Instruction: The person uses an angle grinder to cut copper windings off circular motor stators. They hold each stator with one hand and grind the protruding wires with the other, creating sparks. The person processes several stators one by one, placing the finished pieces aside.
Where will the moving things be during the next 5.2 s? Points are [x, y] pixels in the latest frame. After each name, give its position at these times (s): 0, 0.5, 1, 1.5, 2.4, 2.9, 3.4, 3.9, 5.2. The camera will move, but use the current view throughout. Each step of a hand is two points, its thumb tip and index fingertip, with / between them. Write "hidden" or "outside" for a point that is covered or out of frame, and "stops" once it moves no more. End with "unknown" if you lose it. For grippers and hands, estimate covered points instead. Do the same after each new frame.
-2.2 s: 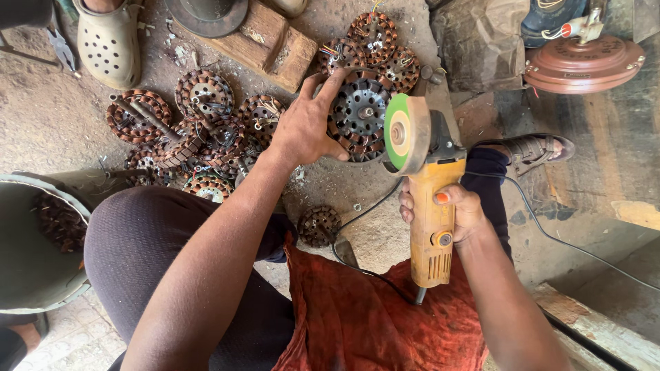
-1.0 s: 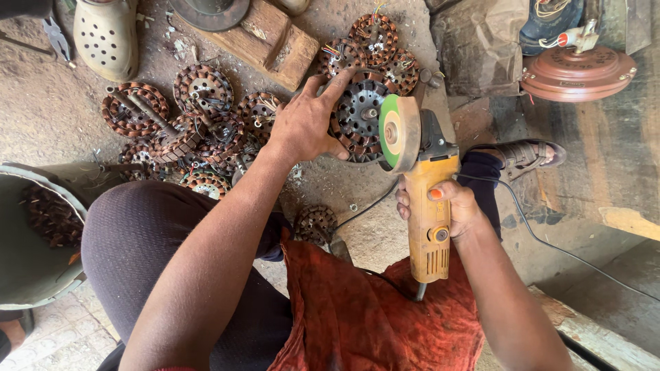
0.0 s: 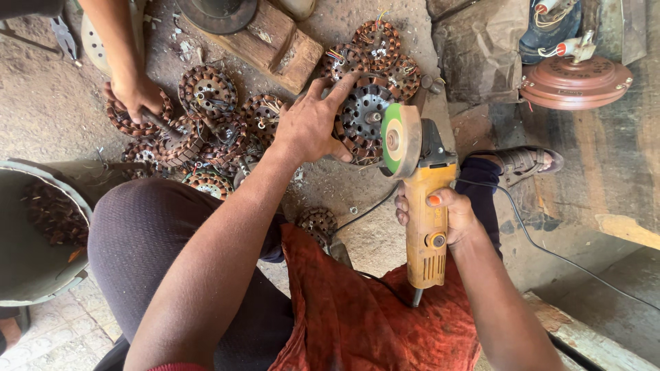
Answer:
yellow angle grinder: [424, 189] [439, 197] [432, 189] [427, 181] [428, 185] [428, 191] [448, 205] [431, 185] [428, 180]
left hand: [346, 166]/[356, 72] [358, 173]/[337, 71] [343, 168]/[360, 74] [342, 171]/[360, 74] [345, 170]/[362, 73] [345, 171]/[362, 74] [352, 168]/[344, 72] [345, 170]/[357, 73] [347, 173]/[357, 76]
right hand: [435, 200]/[404, 188] [453, 213]/[416, 199] [447, 201]/[413, 183] [440, 192]/[408, 175] [440, 196]/[409, 179] [439, 203]/[409, 184] [464, 220]/[429, 198] [445, 199]/[409, 182] [443, 192]/[409, 174]

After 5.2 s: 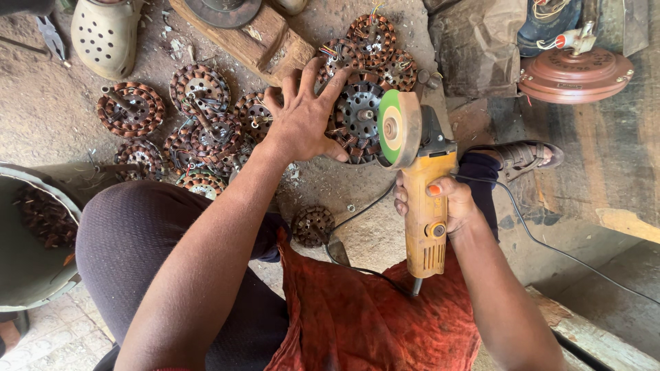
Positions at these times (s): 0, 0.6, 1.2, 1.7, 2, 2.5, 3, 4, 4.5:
yellow angle grinder: [423, 177] [422, 181] [422, 186] [423, 193] [425, 202] [437, 195] [425, 186] stops
right hand: [437, 189]/[404, 172] [436, 194]/[404, 177] [435, 198]/[401, 185] [435, 204]/[403, 189] [437, 215]/[406, 197] [453, 209]/[418, 188] [440, 199]/[406, 181] [437, 196]/[406, 177] [436, 199]/[406, 183]

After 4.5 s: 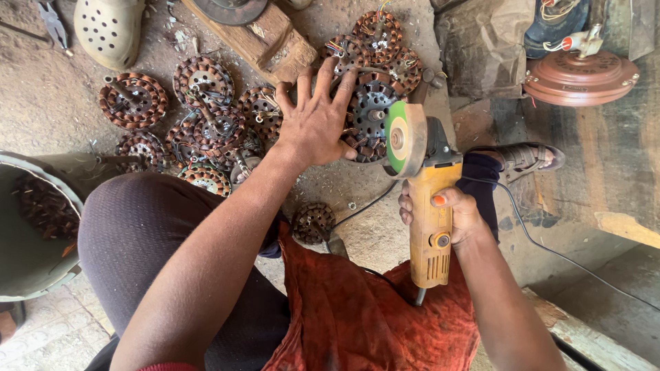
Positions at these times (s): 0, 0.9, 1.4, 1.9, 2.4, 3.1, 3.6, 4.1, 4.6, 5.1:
yellow angle grinder: [428, 188] [435, 192] [431, 183] [428, 181] [429, 181] [429, 188] [431, 205] [442, 200] [431, 184] [429, 183]
left hand: [349, 160]/[351, 68] [353, 166]/[351, 65] [346, 168]/[366, 70] [347, 167]/[365, 68] [347, 169]/[365, 70] [349, 168]/[365, 69] [349, 165]/[356, 63] [344, 168]/[354, 70] stops
right hand: [440, 199]/[410, 182] [452, 206]/[415, 186] [445, 195]/[411, 174] [442, 192]/[410, 173] [442, 194]/[411, 174] [441, 201]/[411, 181] [444, 218]/[413, 194] [457, 214]/[423, 188] [446, 198]/[412, 176] [443, 194]/[412, 173]

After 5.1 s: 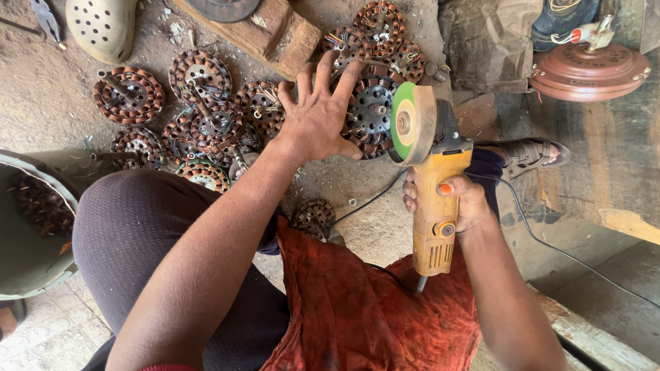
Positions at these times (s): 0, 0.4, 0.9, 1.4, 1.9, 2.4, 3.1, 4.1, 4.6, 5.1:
yellow angle grinder: [433, 176] [435, 177] [434, 181] [434, 196] [447, 185] [433, 174] [433, 176] [431, 186] [448, 198] [439, 182]
left hand: [354, 165]/[359, 62] [354, 165]/[359, 62] [355, 163]/[361, 61] [353, 162]/[363, 61] [345, 159]/[363, 64] [342, 159]/[369, 66] [343, 159]/[370, 68] [344, 159]/[371, 68] [367, 167]/[337, 61] [351, 160]/[352, 56]
right hand: [448, 188]/[416, 166] [450, 189]/[416, 170] [447, 193]/[415, 172] [447, 209]/[415, 187] [462, 201]/[428, 173] [447, 186]/[414, 164] [445, 188]/[414, 166] [445, 199]/[415, 176] [463, 215]/[431, 186] [455, 197]/[423, 170]

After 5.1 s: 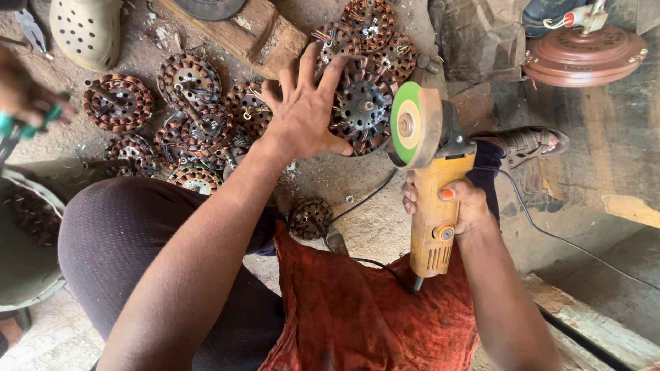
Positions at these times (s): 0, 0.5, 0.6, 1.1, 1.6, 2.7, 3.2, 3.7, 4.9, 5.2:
yellow angle grinder: [434, 179] [425, 171] [424, 171] [425, 174] [426, 187] [440, 182] [424, 168] [425, 173] [435, 197] [446, 191]
left hand: [345, 159]/[342, 54] [343, 162]/[348, 61] [343, 163]/[349, 62] [344, 163]/[348, 64] [343, 163]/[349, 62] [332, 158]/[352, 61] [334, 158]/[351, 62] [337, 159]/[349, 65] [339, 158]/[347, 58] [353, 160]/[326, 57]
right hand: [451, 194]/[418, 168] [440, 182]/[407, 160] [439, 182]/[407, 160] [439, 186]/[407, 166] [440, 200]/[410, 176] [456, 197]/[423, 170] [438, 180]/[406, 157] [439, 186]/[409, 165] [451, 212]/[418, 188] [461, 206]/[429, 180]

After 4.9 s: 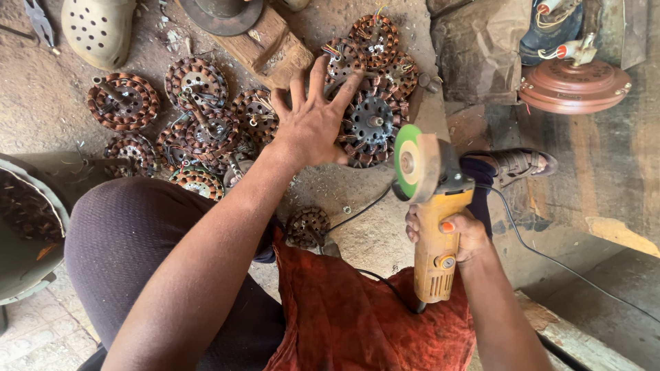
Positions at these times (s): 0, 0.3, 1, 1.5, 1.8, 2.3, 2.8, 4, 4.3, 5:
yellow angle grinder: [435, 211] [445, 206] [425, 184] [426, 185] [427, 190] [426, 187] [427, 195] [430, 192] [425, 187] [421, 185]
left hand: [342, 170]/[355, 74] [357, 173]/[335, 73] [341, 173]/[357, 79] [342, 173]/[359, 79] [344, 173]/[358, 79] [344, 173]/[358, 79] [344, 174]/[358, 79] [342, 173]/[342, 68] [332, 170]/[355, 75] [335, 171]/[357, 75]
right hand: [450, 226]/[419, 202] [460, 221]/[429, 195] [440, 198]/[409, 173] [440, 198]/[411, 175] [441, 203]/[411, 178] [439, 200]/[410, 177] [440, 207]/[410, 184] [442, 207]/[411, 179] [440, 201]/[409, 174] [434, 198]/[406, 173]

